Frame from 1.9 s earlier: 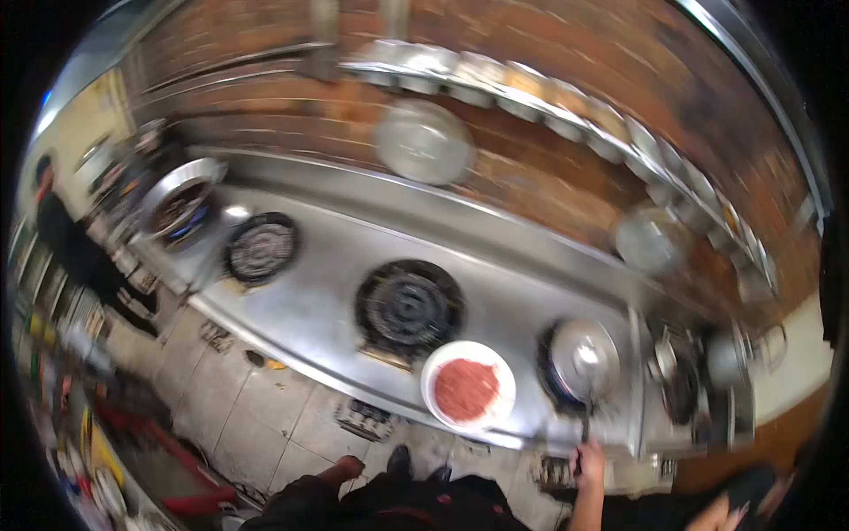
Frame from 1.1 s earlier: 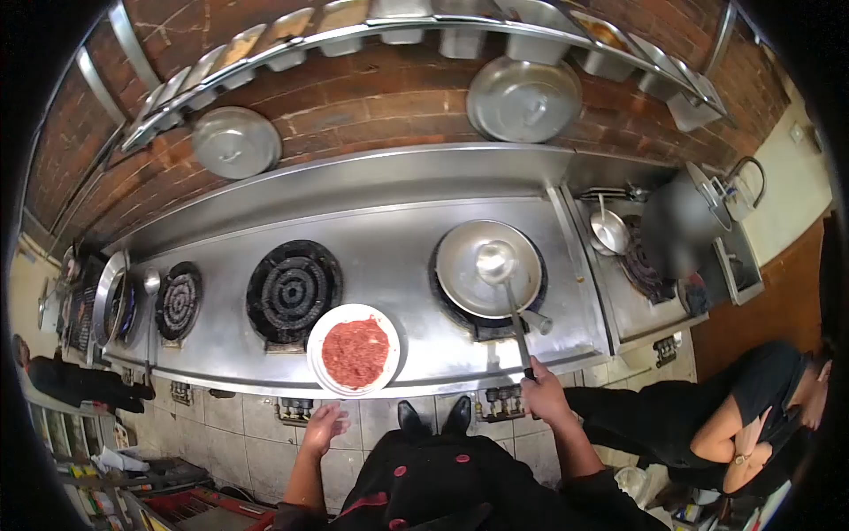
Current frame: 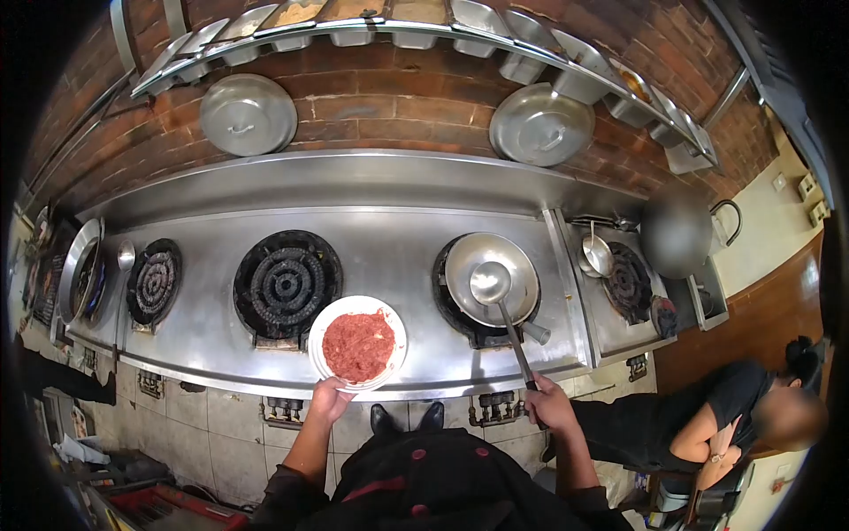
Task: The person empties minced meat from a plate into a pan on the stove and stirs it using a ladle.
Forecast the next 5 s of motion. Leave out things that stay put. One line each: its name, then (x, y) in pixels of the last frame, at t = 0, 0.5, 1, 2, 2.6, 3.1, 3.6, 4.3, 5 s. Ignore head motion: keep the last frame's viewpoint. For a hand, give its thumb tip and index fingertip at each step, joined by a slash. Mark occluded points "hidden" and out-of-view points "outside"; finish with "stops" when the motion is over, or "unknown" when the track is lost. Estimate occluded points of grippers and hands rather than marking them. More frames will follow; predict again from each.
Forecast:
white plate: (358, 344) (342, 344) (382, 324) (541, 251) (562, 230) (554, 222) (550, 233) (426, 287) (364, 332)
long metal ladle: (511, 327) (507, 327) (512, 331) (561, 294) (588, 299) (573, 310) (573, 299) (558, 319) (553, 287)
red minced meat: (357, 346) (344, 347) (377, 323) (532, 258) (562, 272) (552, 285) (552, 285) (540, 270) (514, 280)
left hand: (342, 383)/(349, 364) (328, 382)/(338, 355) (346, 345)/(350, 331) (483, 268)/(472, 249) (526, 261)/(516, 223) (522, 248)/(519, 207) (523, 252)/(521, 209) (402, 307)/(381, 292) (338, 357)/(343, 344)
right hand: (527, 397)/(526, 379) (524, 401)/(521, 379) (529, 407)/(526, 385) (598, 366)/(596, 343) (621, 369)/(619, 347) (611, 381)/(608, 357) (601, 380)/(602, 355) (600, 379)/(592, 359) (582, 348)/(578, 326)

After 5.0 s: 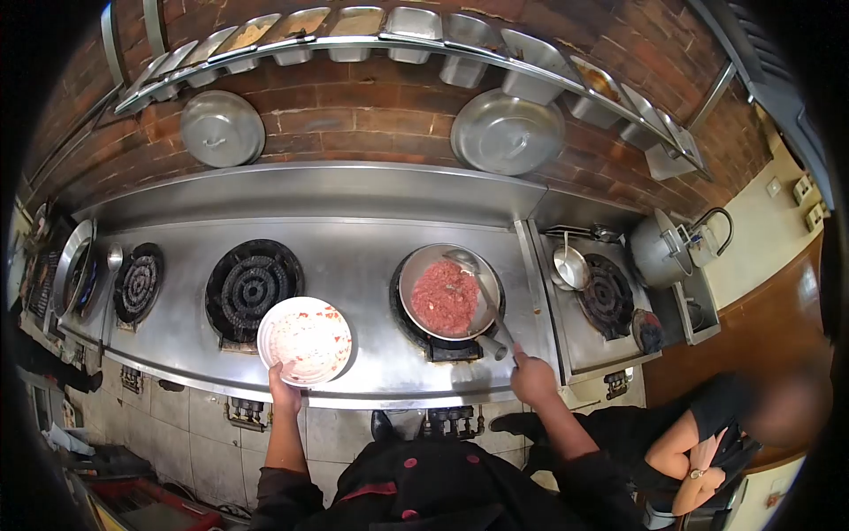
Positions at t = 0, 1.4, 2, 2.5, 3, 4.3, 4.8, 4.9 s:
long metal ladle: (491, 305) (490, 335) (501, 342) (503, 327) (484, 334) hidden (498, 358) (500, 351)
red minced meat: (444, 297) (450, 310) (446, 310) (442, 298) (439, 299) hidden (445, 319) (439, 319)
left hand: (278, 363)/(286, 351) (323, 466)/(326, 473) (327, 471)/(324, 475) (332, 466)/(329, 466) (328, 478)/(326, 477) unknown
right hand: (519, 370)/(517, 347) (524, 390)/(523, 365) (575, 388)/(560, 369) (523, 393)/(529, 371) (508, 388)/(511, 364) unknown

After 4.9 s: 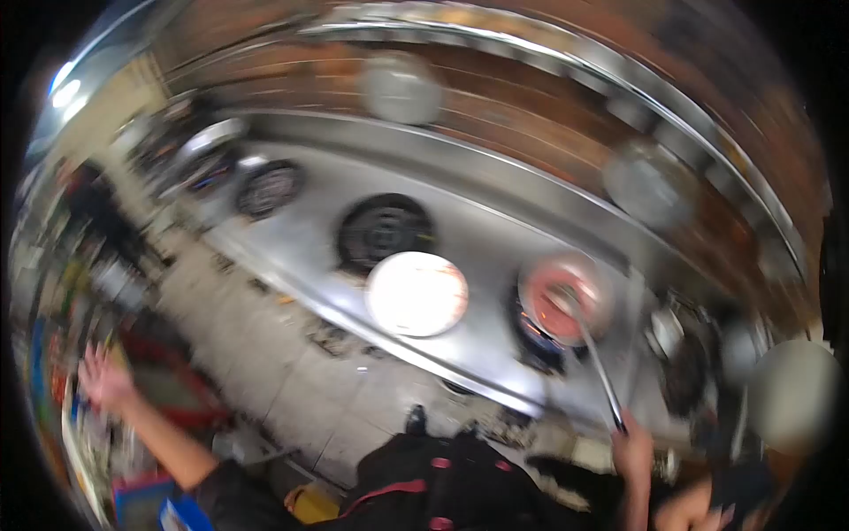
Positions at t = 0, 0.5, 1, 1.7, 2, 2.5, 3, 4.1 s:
long metal ladle: (593, 353) (593, 324) (609, 309) (612, 348) (612, 338) (611, 327) (579, 322) (597, 336)
red minced meat: (556, 299) (561, 280) (559, 280) (579, 290) (566, 287) (556, 294) (555, 306) (557, 294)
left hand: (85, 367)/(91, 346) (296, 343)/(301, 340) (546, 367)/(550, 345) (553, 352)/(558, 338) (536, 342)/(534, 316) (526, 338)/(523, 318) (520, 344)/(515, 322) (520, 356)/(515, 335)
right hand: (617, 434)/(624, 409) (603, 397)/(611, 376) (605, 372)/(614, 355) (645, 399)/(644, 387) (629, 406)/(636, 390) (607, 397)/(615, 383) (615, 378)/(612, 366) (602, 400)/(609, 385)

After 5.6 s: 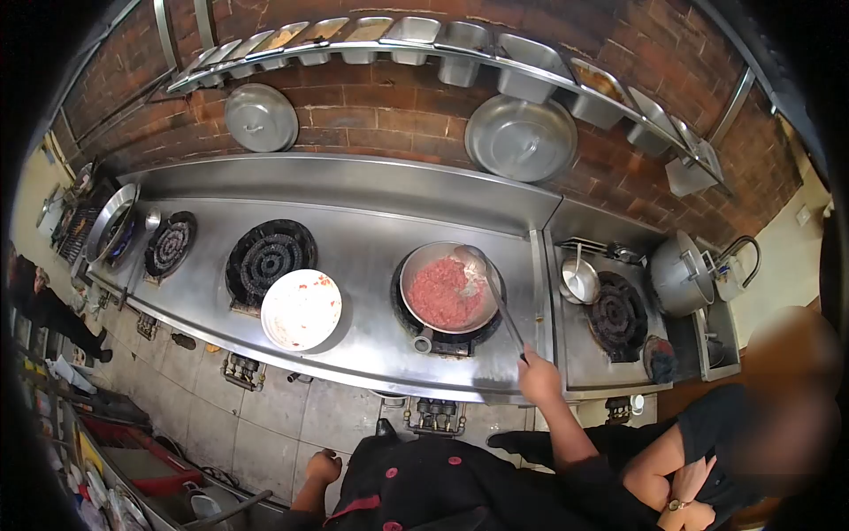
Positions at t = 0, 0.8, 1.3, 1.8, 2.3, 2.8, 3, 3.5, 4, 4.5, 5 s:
long metal ladle: (500, 303) (494, 326) (466, 345) (476, 324) (490, 319) (486, 343) (479, 316) (492, 301) (475, 300) (518, 325) (480, 325)
red minced meat: (443, 292) (421, 290) (429, 281) (437, 286) (433, 291) (436, 275) (440, 279) (437, 281) (441, 286) (446, 282) (439, 283)
left hand: (339, 457)/(333, 454) (289, 432)/(287, 435) (306, 429)/(305, 428) (308, 446)/(305, 445) (306, 446)/(304, 445) (307, 436)/(307, 436) (309, 442)/(306, 442) (317, 449)/(315, 447) (404, 388)/(393, 370) (464, 355)/(463, 339) (434, 357)/(437, 341)
right hand: (518, 363)/(525, 348) (553, 399)/(552, 377) (510, 413)/(516, 393) (508, 391)/(517, 376) (558, 381)/(554, 363) (532, 401)/(535, 382) (508, 384)/(514, 369) (506, 372)/(517, 357) (497, 362)/(501, 338) (586, 374)/(576, 359) (528, 380)/(531, 361)

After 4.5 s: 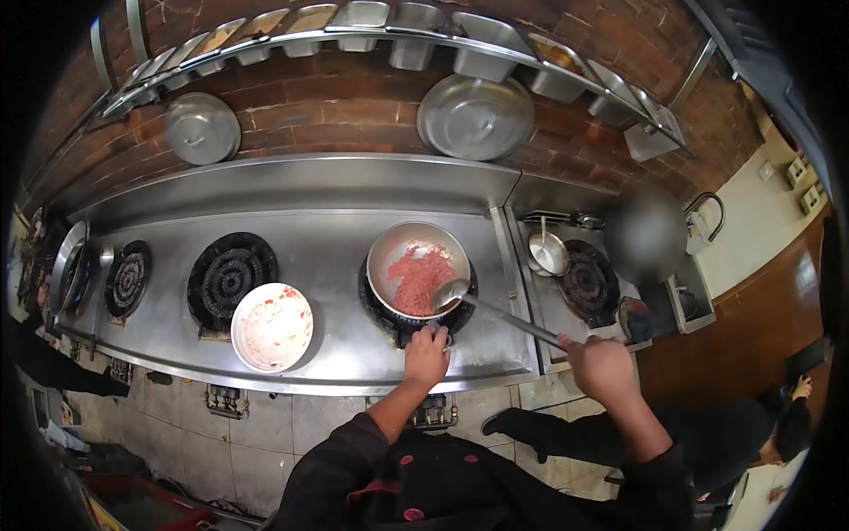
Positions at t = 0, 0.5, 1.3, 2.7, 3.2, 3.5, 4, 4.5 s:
long metal ladle: (501, 315) (461, 317) (451, 303) (460, 315) (465, 304) (464, 309) (463, 318) (457, 312)
red minced meat: (421, 280) (411, 280) (415, 291) (407, 283) (424, 291) (414, 284) (400, 272) (407, 275)
left hand: (447, 349)/(443, 332) (417, 356)/(418, 339) (345, 446)/(335, 435) (303, 451)/(297, 444) (335, 413)/(327, 404) unknown
right hand: (577, 354)/(565, 340) (519, 366)/(518, 347) (504, 348)/(500, 330) (482, 383)/(490, 367) (476, 363)/(478, 353) unknown

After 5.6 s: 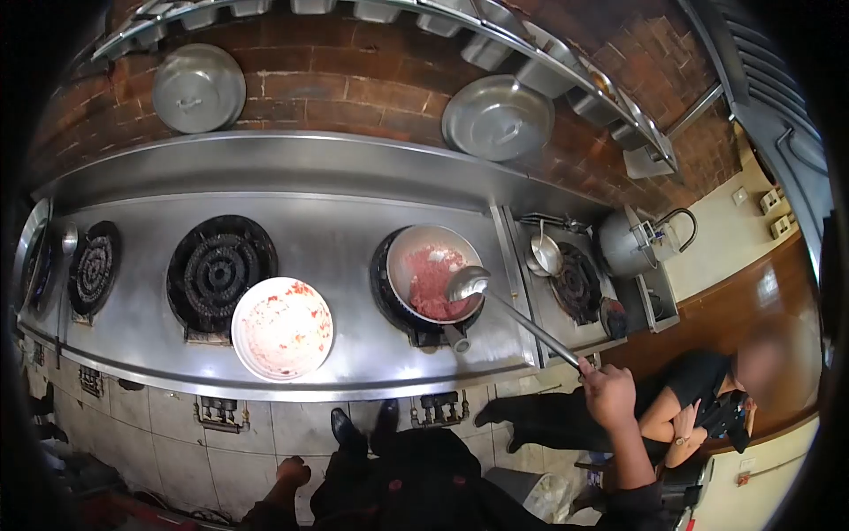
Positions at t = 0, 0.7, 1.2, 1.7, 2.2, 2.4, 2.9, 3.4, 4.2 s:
long metal ladle: (519, 317) (507, 294) (492, 283) (533, 326) (489, 311) (490, 293) (527, 328) (499, 307) (500, 302)
steel frying pan: (435, 273) (435, 273) (439, 265) (446, 273) (444, 278) (445, 277) (447, 277) stops
red minced meat: (436, 283) (456, 270) (452, 275) (472, 290) (446, 289) (442, 287) (464, 289) (446, 285) (445, 289)
left hand: (307, 468)/(301, 462) (314, 469)/(305, 463) (474, 345)/(465, 323) (451, 345)/(452, 327) (426, 347)/(428, 329) (424, 346)/(426, 328) (425, 348)/(427, 330) (427, 350)/(428, 329) (344, 468)/(335, 460)
right hand: (589, 378)/(581, 363) (523, 352)/(526, 335) (520, 331)/(519, 312) (584, 361)/(578, 341) (534, 370)/(528, 361) (513, 342)/(515, 324) (581, 363)/(574, 348) (537, 365)/(537, 346) (532, 361)/(531, 340)

